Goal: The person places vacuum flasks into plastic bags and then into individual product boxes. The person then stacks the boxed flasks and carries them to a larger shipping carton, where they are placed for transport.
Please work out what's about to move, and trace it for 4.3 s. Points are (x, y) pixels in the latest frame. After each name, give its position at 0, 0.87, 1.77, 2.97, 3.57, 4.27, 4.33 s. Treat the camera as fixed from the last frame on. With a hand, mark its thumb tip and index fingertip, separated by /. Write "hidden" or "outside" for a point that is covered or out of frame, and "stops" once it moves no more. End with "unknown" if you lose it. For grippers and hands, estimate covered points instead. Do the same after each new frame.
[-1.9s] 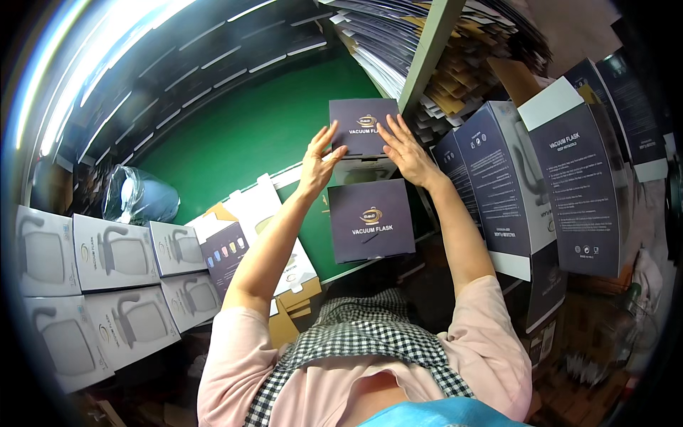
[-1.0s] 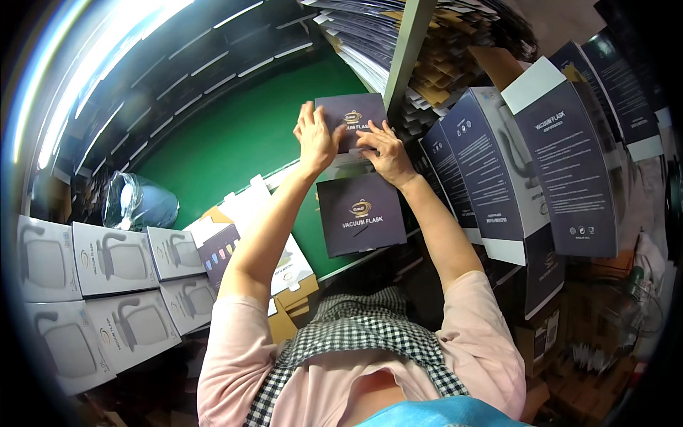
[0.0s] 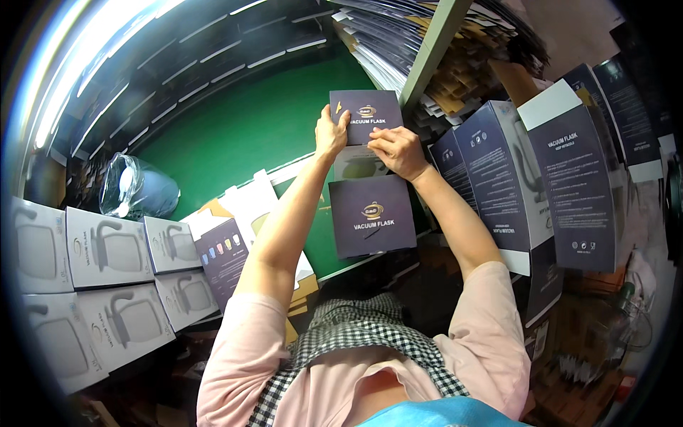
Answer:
purple vacuum flask box: (365, 126) (365, 102) stops
purple vacuum flask box: (371, 217) (370, 172) (373, 177) stops
purple vacuum flask box: (243, 246) (243, 246) (217, 269) (303, 231) (279, 283) (282, 249) (278, 249)
left hand: (349, 112)/(328, 106) (340, 124)/(341, 115) (181, 324)/(174, 309) (292, 401)/(243, 326) (189, 300)/(205, 266) (283, 270)/(233, 238) (275, 267)/(225, 241)
right hand: (372, 147)/(375, 142) (414, 128)/(409, 123) (332, 176)/(317, 169) (274, 122)/(248, 120) (271, 306)/(237, 243) (312, 237)/(313, 235) (308, 241)/(307, 242)

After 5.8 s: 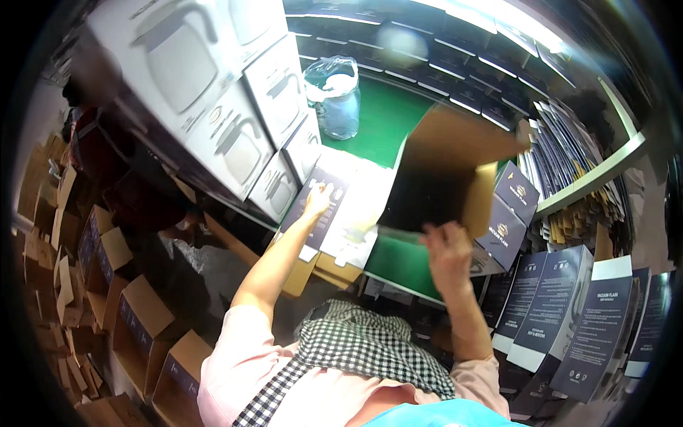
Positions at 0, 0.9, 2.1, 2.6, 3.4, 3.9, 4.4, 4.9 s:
purple vacuum flask box: (435, 197) (427, 218) (427, 227) (426, 233) (420, 238) (423, 233) (423, 232) (428, 267)
blue vacuum flask in plastic bag: (334, 98) (334, 103) (431, 205) hidden hidden hidden hidden hidden
left hand: (334, 184)/(327, 182) (285, 75)/(277, 46) (435, 238)/(431, 205) (410, 241)/(416, 215) (393, 239)/(398, 224) (409, 243)/(408, 239) (408, 213)/(404, 207) (414, 258)/(407, 235)
right hand: (429, 240)/(434, 224) (416, 260)/(415, 248) (424, 222)/(440, 205) (451, 252)/(445, 226) (404, 276)/(427, 234) (407, 268)/(407, 263) (405, 264)/(409, 259) (416, 294)/(458, 285)

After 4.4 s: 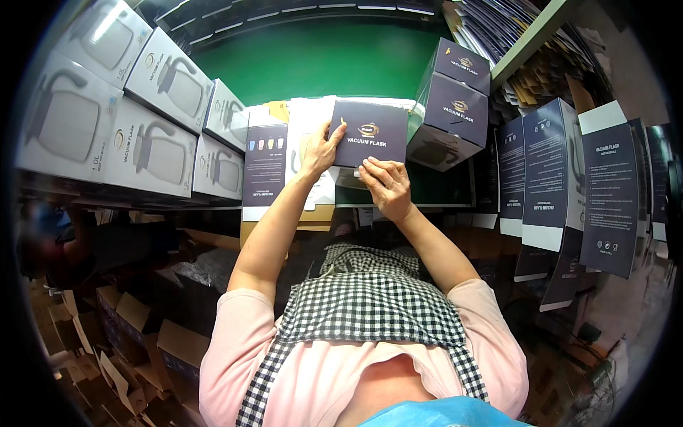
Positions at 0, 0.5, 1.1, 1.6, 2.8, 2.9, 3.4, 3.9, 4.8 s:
purple vacuum flask box: (461, 65) (461, 65) (461, 65) (465, 73) outside outside outside (154, 406) (147, 392)
purple vacuum flask box: (450, 118) (450, 118) (450, 118) (442, 97) (359, 413) (331, 420) (227, 398) (160, 379) (152, 380)
purple vacuum flask box: (369, 139) (393, 171) (433, 162) (421, 147) (309, 415) (281, 414) (188, 378) (133, 360) (132, 372)
left hand: (345, 126)/(341, 123) (370, 169)/(355, 149) (411, 56)/(414, 54) (457, 68)/(454, 74) (405, 408)/(401, 400) (396, 416)/(392, 408) outside/(283, 424) (193, 410)/(191, 405) (173, 397)/(174, 394)
right hand: (364, 179)/(365, 171) (389, 205)/(432, 178) (435, 205)/(438, 204) (448, 194)/(438, 196) (287, 421)/(300, 416) (255, 419)/(269, 417) (174, 367)/(185, 367) (124, 345)/(133, 348) (128, 370)/(134, 371)

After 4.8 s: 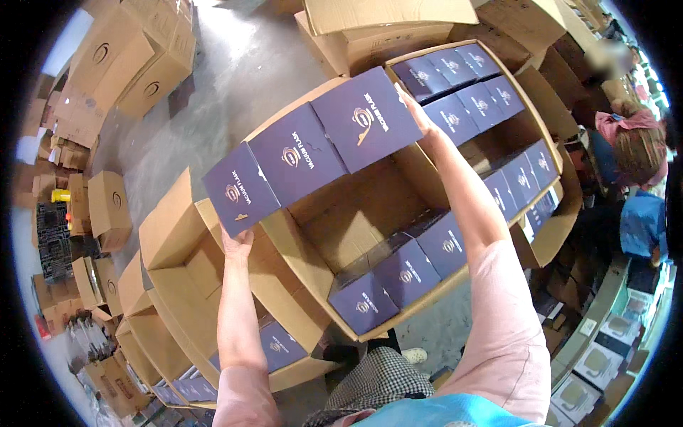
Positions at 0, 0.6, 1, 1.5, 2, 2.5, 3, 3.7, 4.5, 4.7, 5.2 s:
purple vacuum flask box: (240, 191) (263, 178) (269, 172) (273, 163) (260, 182) (260, 182) hidden hidden hidden hidden hidden
purple vacuum flask box: (298, 154) (304, 152) (309, 145) (316, 136) (301, 149) (301, 149) hidden hidden hidden hidden hidden
purple vacuum flask box: (366, 120) (348, 115) (348, 115) (348, 115) (348, 115) (348, 115) hidden hidden hidden hidden hidden
left hand: (216, 216)/(227, 205) (245, 189)/(221, 189) (258, 191)/(226, 194) (262, 177)/(230, 180) (290, 361)/(283, 344) outside outside outside outside outside outside
right hand: (391, 83)/(373, 91) (378, 151)/(379, 149) (359, 164)/(337, 163) (331, 164)/(320, 175) (358, 348)/(361, 349) (323, 367)/(327, 361) (281, 363)/(284, 359) outside outside outside unknown

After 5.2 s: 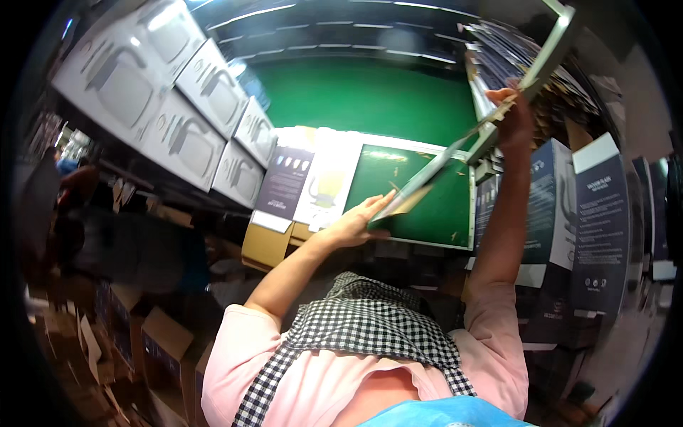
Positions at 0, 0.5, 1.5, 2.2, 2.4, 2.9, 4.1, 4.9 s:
purple vacuum flask box: (432, 174) (418, 145) (383, 160) (373, 165) (375, 159) (473, 143) (476, 132) (476, 132)
purple vacuum flask box: (304, 187) (304, 187) (304, 187) (304, 187) (304, 187) (304, 187) (408, 157) (365, 154)
left hand: (383, 232)/(388, 188) (365, 85)/(388, 88) (340, 119)/(350, 116) (370, 149)/(354, 116) (363, 137)/(353, 109) (349, 193)/(319, 171) (386, 183)/(391, 134) (367, 153)/(348, 126)
right hand: (515, 87)/(494, 88) (498, 103)/(479, 80) (385, 156)/(379, 105) (403, 180)/(397, 190) (415, 174)/(411, 180) (474, 167)/(474, 154) (429, 73)/(426, 74) (360, 129)/(398, 95)

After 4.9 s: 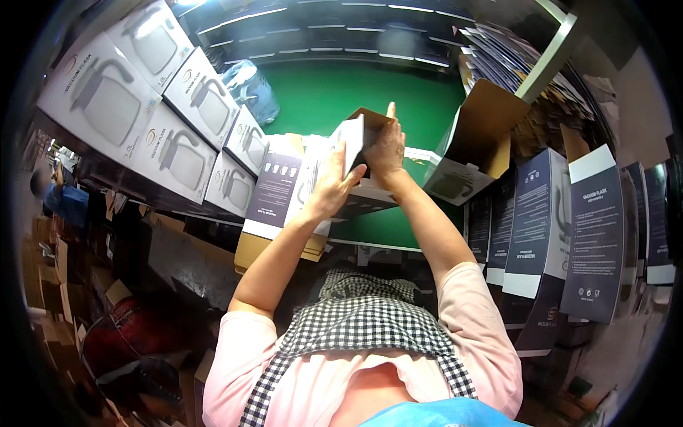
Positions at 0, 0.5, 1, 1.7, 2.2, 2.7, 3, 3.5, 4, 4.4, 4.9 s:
purple vacuum flask box: (360, 165) (322, 170) (307, 180) (479, 192) stops
purple vacuum flask box: (290, 194) (290, 194) (290, 194) (290, 194) (296, 171) (290, 156) (306, 195) (340, 195) (332, 199) (299, 189) (321, 189)
left hand: (361, 163)/(342, 136) (305, 143)/(301, 124) (283, 139)/(273, 127) (433, 199)/(431, 193) (331, 206)/(323, 191) (207, 141)/(218, 146) (327, 136)/(339, 138) (324, 176)/(320, 142) (303, 146)/(302, 140) (262, 146)/(276, 144) (324, 167)/(303, 127)
right hand: (354, 137)/(393, 102) (326, 154)/(334, 135) (354, 180)/(358, 178) (459, 244)/(473, 239) (399, 239)/(400, 233) (404, 140)/(384, 133) (328, 74)/(327, 74) (408, 79)/(392, 83) (324, 162)/(373, 104) (320, 176)/(321, 158) (353, 176)/(341, 188)

